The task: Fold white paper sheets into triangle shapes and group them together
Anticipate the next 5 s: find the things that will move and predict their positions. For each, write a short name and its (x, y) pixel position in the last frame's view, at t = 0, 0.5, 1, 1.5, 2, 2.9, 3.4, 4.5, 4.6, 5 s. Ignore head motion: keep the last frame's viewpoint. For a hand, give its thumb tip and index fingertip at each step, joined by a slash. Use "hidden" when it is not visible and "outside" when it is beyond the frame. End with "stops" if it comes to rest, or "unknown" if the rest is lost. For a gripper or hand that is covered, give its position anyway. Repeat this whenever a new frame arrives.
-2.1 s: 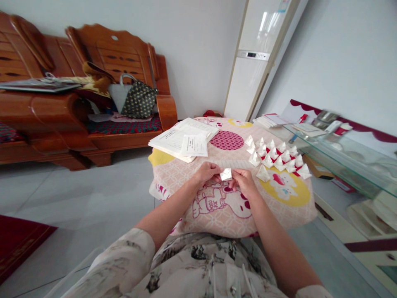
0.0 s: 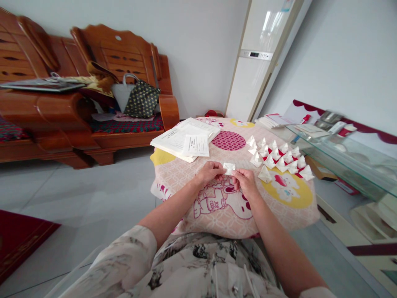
small folded white paper: (229, 169) (228, 171) (224, 173) (224, 178) (227, 171) (232, 174) (230, 178) stops
left hand: (228, 171)/(223, 174) (227, 166)/(223, 172) (228, 166)/(223, 174) (229, 168)/(223, 174) (229, 170)/(228, 167) (226, 178)/(229, 178) (226, 180)/(228, 183) (223, 177)/(221, 180) stops
right hand: (232, 171)/(234, 180) (230, 172)/(233, 181) (227, 174)/(231, 183) (227, 176)/(231, 185) (231, 172)/(233, 180) (229, 178)/(231, 182) (234, 181)/(233, 184) (232, 177)/(235, 180) stops

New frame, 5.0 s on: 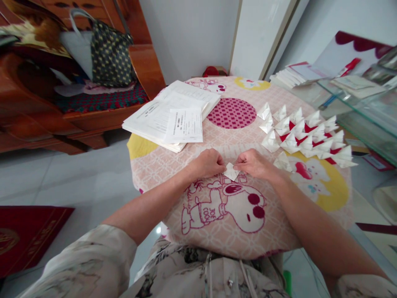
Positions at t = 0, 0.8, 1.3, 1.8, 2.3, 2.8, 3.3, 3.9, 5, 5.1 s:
small folded white paper: (231, 172) (232, 173) (233, 172) (232, 173) (230, 171) (232, 172) (234, 154) (230, 162) stops
left hand: (222, 169)/(221, 173) (225, 169)/(233, 173) (223, 168)/(232, 172) (227, 168)/(231, 169) (218, 167)/(232, 164) (229, 168)/(233, 165) (228, 157)/(230, 156) (222, 162)/(228, 163) (224, 163)/(221, 168) (224, 162)/(220, 168)
right hand: (233, 167)/(240, 170) (236, 168)/(239, 168) (243, 168)/(243, 167) (236, 168)/(240, 167) (236, 168)/(240, 168) (237, 169)/(240, 167) (236, 160)/(240, 167) (237, 164)/(235, 170) stops

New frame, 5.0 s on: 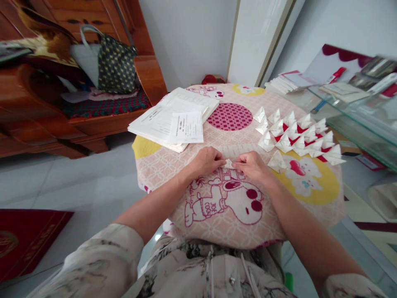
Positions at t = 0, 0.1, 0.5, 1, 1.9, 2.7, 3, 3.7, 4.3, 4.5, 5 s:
small folded white paper: (228, 165) (228, 164) (228, 165) (228, 165) (230, 166) (229, 166) (231, 166) (230, 164) (238, 160) stops
left hand: (224, 162)/(220, 167) (224, 161)/(219, 166) (223, 163)/(218, 166) (223, 162)/(222, 162) (224, 162)/(231, 164) (227, 163)/(231, 167) (226, 162)/(231, 166) (224, 162)/(230, 159) (230, 159)/(232, 158) (232, 157)/(230, 165) (229, 162)/(227, 167)
right hand: (233, 164)/(237, 171) (233, 164)/(237, 170) (232, 165)/(236, 169) (233, 165)/(236, 168) (237, 167)/(240, 170) (235, 171)/(239, 171) (234, 166)/(240, 168) (235, 162)/(238, 167) (237, 156)/(238, 159) (240, 155)/(241, 158) (236, 157)/(237, 160)

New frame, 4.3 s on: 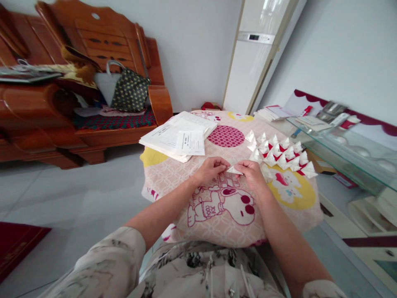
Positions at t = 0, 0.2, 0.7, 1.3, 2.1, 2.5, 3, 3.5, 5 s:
small folded white paper: (234, 171) (234, 170) (232, 171) (233, 174) (227, 168) (226, 168) (227, 168) (226, 172) (228, 166)
left hand: (227, 169)/(229, 169) (229, 167)/(227, 174) (227, 172)/(225, 176) (231, 169)/(227, 177) (230, 173)/(223, 177) (231, 171)/(224, 177) (231, 168)/(219, 176) (230, 167)/(222, 177) (225, 161)/(222, 172)
right hand: (233, 167)/(234, 170) (235, 166)/(236, 169) (232, 167)/(233, 171) (230, 168)/(232, 172) (229, 173)/(230, 179) (229, 173)/(229, 180) (229, 171)/(230, 178) (227, 173)/(227, 181) (230, 168)/(232, 178)

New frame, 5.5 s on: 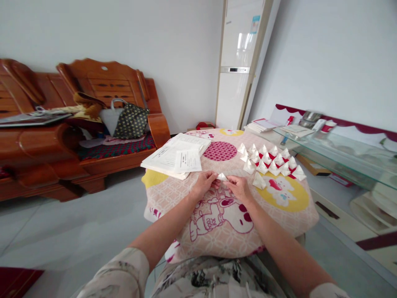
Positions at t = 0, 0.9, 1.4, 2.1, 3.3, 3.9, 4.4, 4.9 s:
small folded white paper: (221, 177) (222, 181) (222, 185) (222, 182) (222, 182) (222, 179) stops
left hand: (220, 172)/(218, 180) (220, 177)/(220, 176) (218, 186)/(222, 181) (220, 183)/(221, 183) (220, 179)/(220, 179) (219, 175)/(217, 176) stops
right hand: (224, 183)/(227, 187) (225, 182)/(226, 181) (225, 186)/(224, 183) (223, 181)/(222, 183) stops

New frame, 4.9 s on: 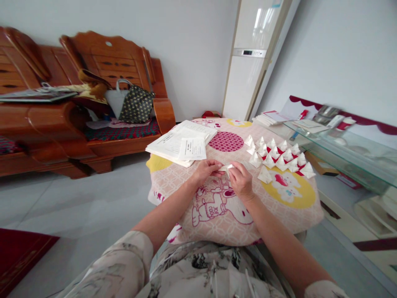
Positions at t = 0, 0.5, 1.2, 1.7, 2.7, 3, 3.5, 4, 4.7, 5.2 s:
left hand: (224, 165)/(222, 167) (224, 166)/(223, 166) (220, 168)/(222, 166) (216, 174)/(223, 171) (225, 174)/(228, 171) stops
right hand: (232, 171)/(225, 172) (232, 171)/(226, 171) (232, 171)/(225, 172) (229, 172)/(227, 174) (229, 171)/(227, 172) (228, 171)/(227, 171) (230, 171)/(229, 167) (233, 173)/(231, 164) (233, 171)/(231, 171) (235, 171)/(238, 180)

